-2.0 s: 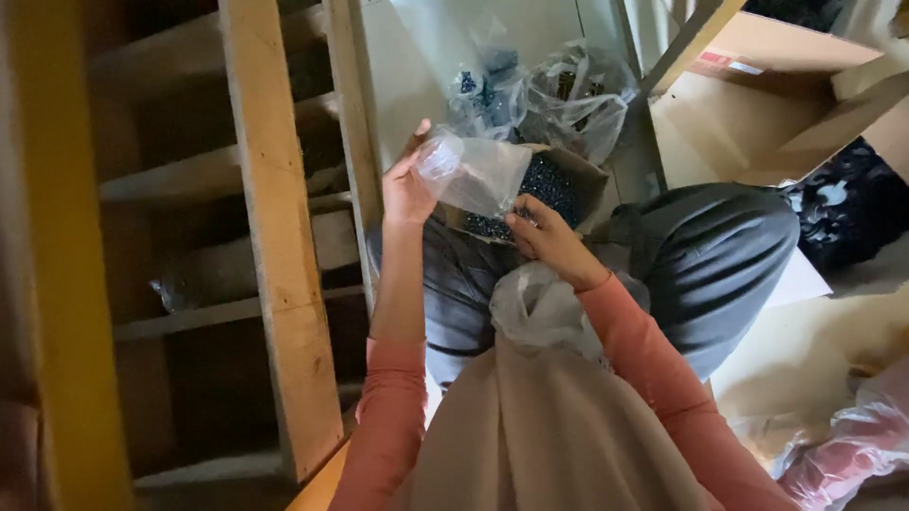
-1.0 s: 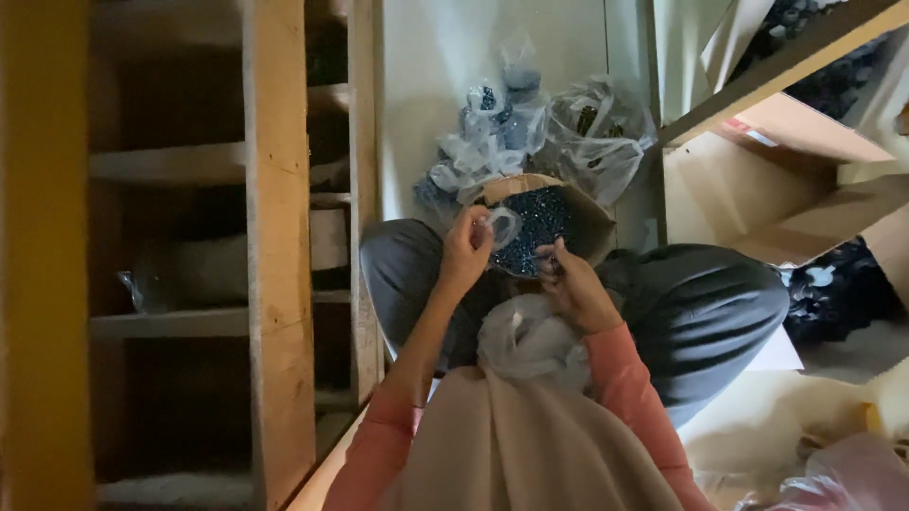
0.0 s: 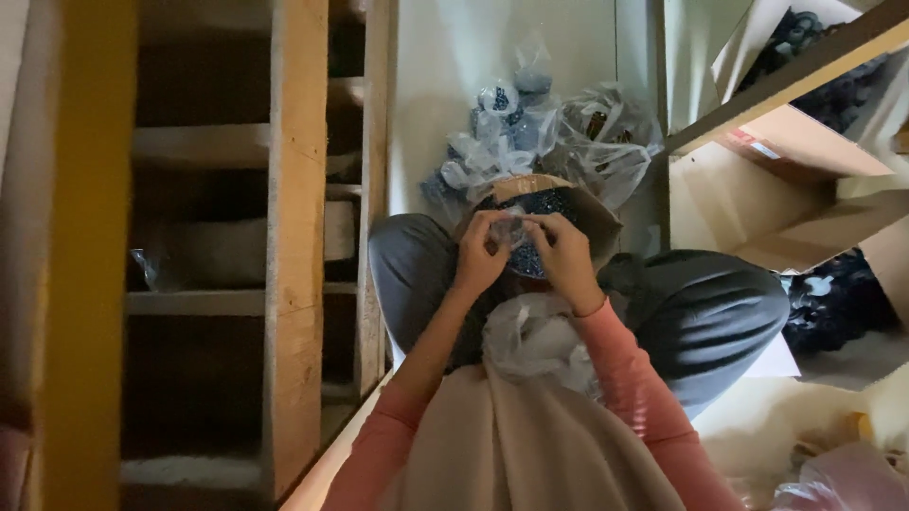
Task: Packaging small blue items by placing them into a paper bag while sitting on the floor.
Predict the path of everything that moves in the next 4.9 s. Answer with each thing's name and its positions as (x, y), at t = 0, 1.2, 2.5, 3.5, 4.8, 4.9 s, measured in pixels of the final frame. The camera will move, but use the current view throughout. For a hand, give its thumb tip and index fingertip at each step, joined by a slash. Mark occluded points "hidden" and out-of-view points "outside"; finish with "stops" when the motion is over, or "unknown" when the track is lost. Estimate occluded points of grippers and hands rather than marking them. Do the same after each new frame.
small clear plastic bag: (508, 230) (528, 240) stops
left hand: (502, 232)/(509, 214) (516, 240)/(533, 225) (510, 238)/(520, 221) (512, 239)/(525, 220) stops
right hand: (528, 224)/(524, 219) (547, 241)/(540, 239) (568, 243)/(561, 240) (570, 236)/(564, 246) (556, 246)/(543, 231) (558, 250)/(546, 237)

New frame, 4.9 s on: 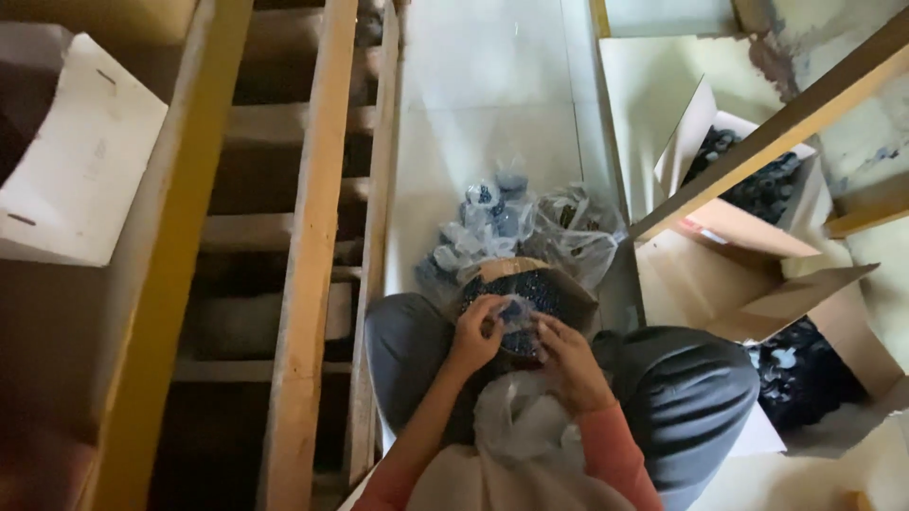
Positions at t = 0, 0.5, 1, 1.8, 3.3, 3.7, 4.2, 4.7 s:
right hand: (539, 324)/(529, 313) (534, 325)/(528, 309) (545, 316)/(539, 316) (546, 309)/(538, 305) (541, 316)/(543, 298) (516, 317)/(509, 297) (532, 337)/(521, 321) (520, 351)/(515, 319)

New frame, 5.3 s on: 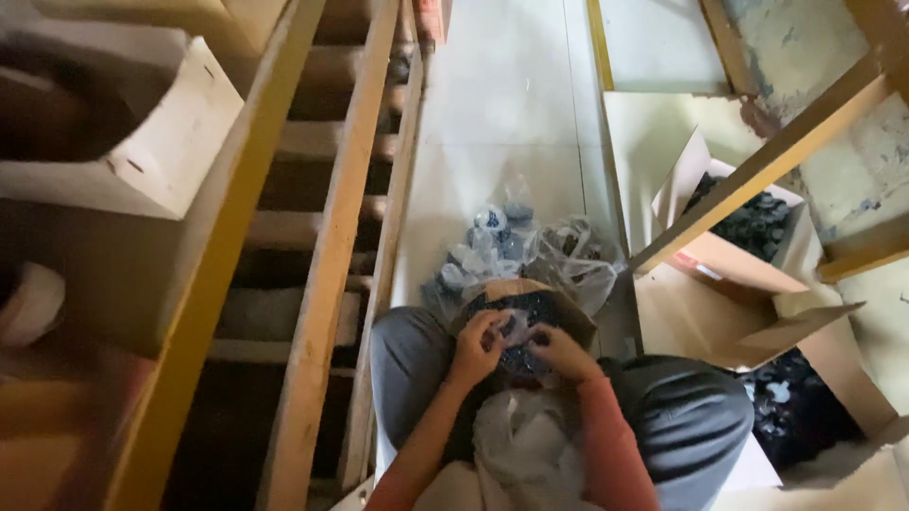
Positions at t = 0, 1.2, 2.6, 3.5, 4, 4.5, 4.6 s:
right hand: (526, 350)/(522, 341) (537, 318)/(528, 307) (511, 329)/(510, 317) (511, 333)/(505, 313) (542, 334)/(543, 325) (504, 322)/(505, 320) (500, 322)/(503, 319)

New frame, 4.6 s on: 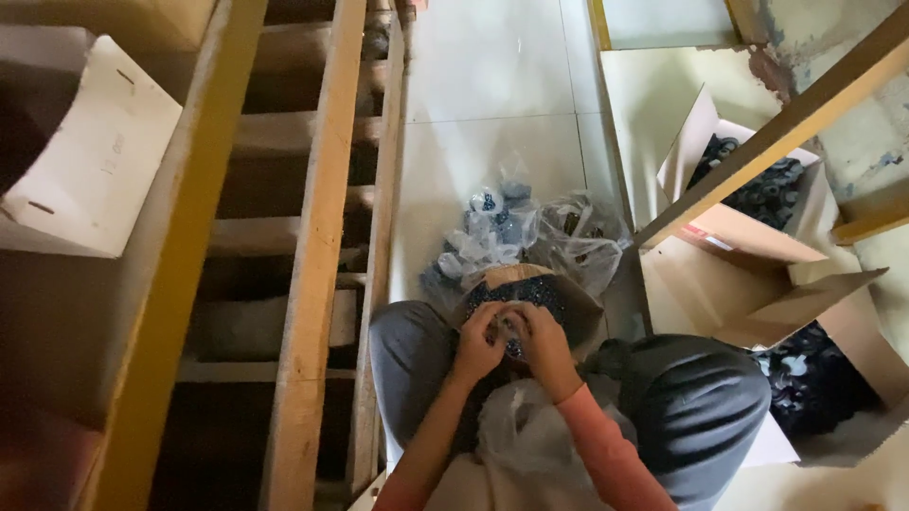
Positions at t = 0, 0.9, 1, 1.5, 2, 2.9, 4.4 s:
right hand: (505, 315)/(508, 311) (507, 322)/(509, 311) (518, 324)/(509, 310) (557, 304)/(564, 294) (536, 316)/(531, 303) (537, 334)/(541, 316) (544, 314)/(537, 312)

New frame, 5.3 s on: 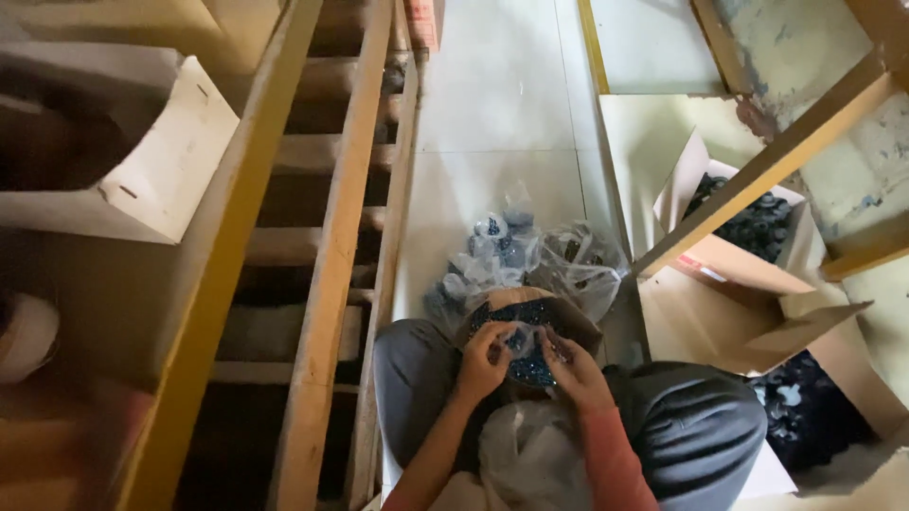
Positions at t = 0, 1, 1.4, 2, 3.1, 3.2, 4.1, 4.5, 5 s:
right hand: (559, 339)/(551, 329) (518, 347)/(521, 337) (564, 350)/(552, 341) (537, 351)/(540, 343) (560, 336)/(555, 325) (538, 335)/(537, 325) (534, 324)/(531, 319) (522, 344)/(518, 340) (529, 330)/(528, 330)

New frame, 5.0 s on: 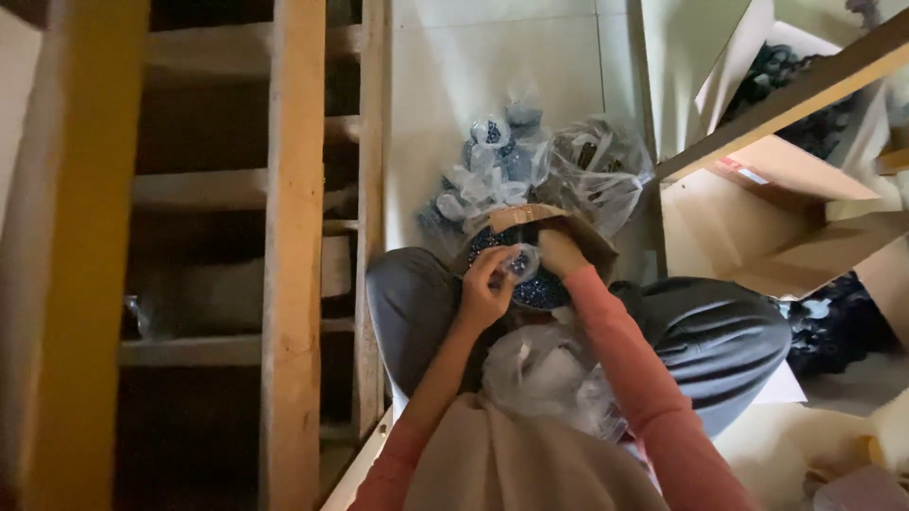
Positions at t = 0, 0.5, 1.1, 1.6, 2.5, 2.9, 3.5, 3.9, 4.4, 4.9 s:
right hand: (536, 246)/(535, 244) (532, 251)/(537, 265) (537, 291)/(535, 286) (567, 268)/(560, 260) (549, 265)/(530, 248) (560, 250)/(542, 265) (557, 242)/(546, 248) (534, 257)/(526, 253) (561, 264)/(551, 244) (545, 246)/(546, 251)

